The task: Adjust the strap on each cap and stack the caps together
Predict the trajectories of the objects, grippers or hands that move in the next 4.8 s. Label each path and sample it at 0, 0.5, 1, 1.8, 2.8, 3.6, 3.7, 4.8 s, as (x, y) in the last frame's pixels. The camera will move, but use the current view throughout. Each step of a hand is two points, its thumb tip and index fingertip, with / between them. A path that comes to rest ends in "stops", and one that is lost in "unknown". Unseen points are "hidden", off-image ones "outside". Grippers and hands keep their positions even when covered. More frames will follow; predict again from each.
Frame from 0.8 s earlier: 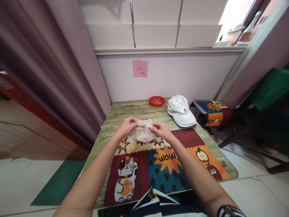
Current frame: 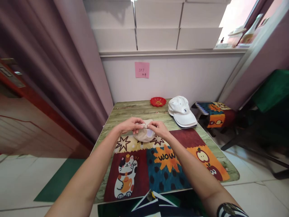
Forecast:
beige baseball cap: (144, 131) (144, 132) (144, 132) (146, 135) (145, 132) (145, 132) (145, 132) (149, 135)
left hand: (146, 128)/(146, 126) (144, 130)/(144, 129) (140, 130)/(140, 129) (144, 132)/(144, 130) (139, 129)/(139, 129) (139, 129)/(138, 129) (139, 129)/(138, 129) (132, 113)/(136, 115)
right hand: (148, 126)/(149, 130) (146, 127)/(146, 130) (151, 128)/(153, 134) (147, 130)/(147, 132) (153, 127)/(155, 132) (153, 127)/(155, 131) (153, 127)/(155, 131) (175, 126)/(159, 130)

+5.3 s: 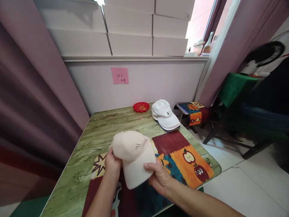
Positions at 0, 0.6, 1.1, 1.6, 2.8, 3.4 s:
beige baseball cap: (133, 157) (155, 88) (164, 110) (165, 112) stops
left hand: (116, 142)/(118, 139) (124, 144)/(127, 147) (128, 145)/(128, 147) (129, 146)/(128, 147) stops
right hand: (145, 166)/(144, 150) (169, 96)/(168, 95) (174, 116)/(174, 113) (175, 119)/(176, 119) (171, 119)/(180, 119) (169, 125)/(178, 119)

